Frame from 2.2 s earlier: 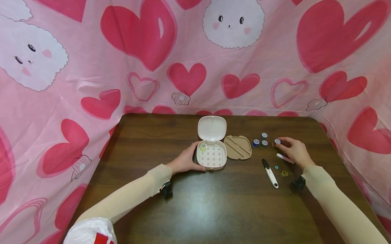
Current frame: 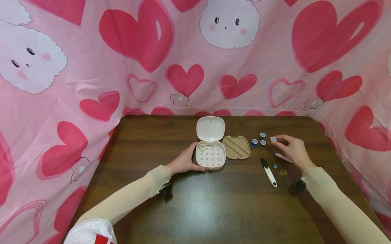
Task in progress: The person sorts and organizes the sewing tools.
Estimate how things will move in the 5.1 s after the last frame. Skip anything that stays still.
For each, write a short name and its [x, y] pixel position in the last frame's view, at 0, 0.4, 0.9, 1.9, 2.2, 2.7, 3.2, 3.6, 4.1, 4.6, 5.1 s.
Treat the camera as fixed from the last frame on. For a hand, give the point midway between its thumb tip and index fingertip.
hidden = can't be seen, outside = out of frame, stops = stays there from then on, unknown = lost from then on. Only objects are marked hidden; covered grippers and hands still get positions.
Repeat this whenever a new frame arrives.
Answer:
brown thread spool: [272, 140] [265, 140] [257, 141] [238, 141] [233, 142] [227, 146] [221, 147] [217, 146] [210, 148] stops
right hand: [275, 141] [266, 142] [258, 142] [240, 142] [234, 143] [227, 147] [221, 148] [216, 149] [210, 150] [208, 148] [207, 148]

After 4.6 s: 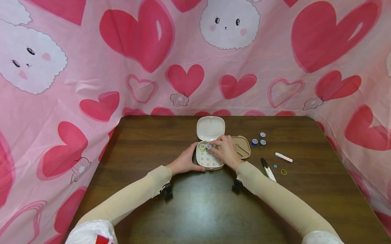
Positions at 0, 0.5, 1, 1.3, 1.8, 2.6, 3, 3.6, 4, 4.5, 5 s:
right hand: [208, 148] [208, 148] [207, 148] [207, 148] [208, 149] [214, 148] [225, 145] [246, 146] [258, 146] [268, 142] [264, 144]

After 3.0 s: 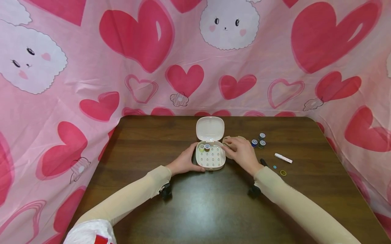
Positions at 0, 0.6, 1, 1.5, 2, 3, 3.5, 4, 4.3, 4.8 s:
right hand: [224, 146] [245, 147] [258, 146] [268, 143] [264, 145] [263, 144] [262, 145] [265, 144] [265, 145] [261, 146]

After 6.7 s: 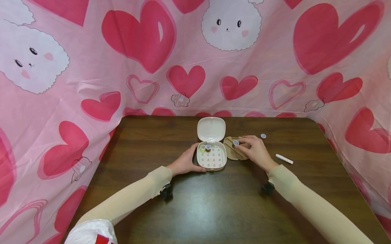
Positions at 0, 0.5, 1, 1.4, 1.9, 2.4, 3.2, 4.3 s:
dark green thread spool: [236, 144] [228, 144] [219, 146] [215, 147] stops
right hand: [237, 145] [228, 146] [219, 148] [216, 149] [214, 150] [214, 150] [213, 150] [222, 148]

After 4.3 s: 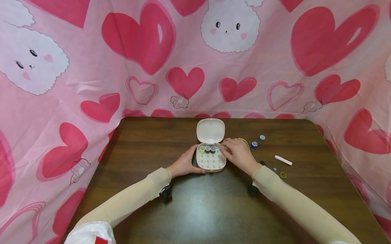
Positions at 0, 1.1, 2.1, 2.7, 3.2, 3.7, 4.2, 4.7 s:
right hand: [221, 150] [247, 147] [265, 142] [266, 138] stops

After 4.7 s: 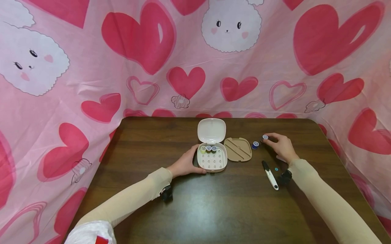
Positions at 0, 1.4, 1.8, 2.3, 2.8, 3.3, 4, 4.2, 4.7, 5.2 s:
black thread spool: [265, 138] [265, 139] [262, 141] [256, 142] [248, 142] [240, 143] [230, 145] [229, 145] [224, 146] [222, 149]
right hand: [265, 138] [266, 140] [263, 141] [257, 141] [249, 142] [240, 143] [230, 146] [229, 147] [225, 148] [222, 151]

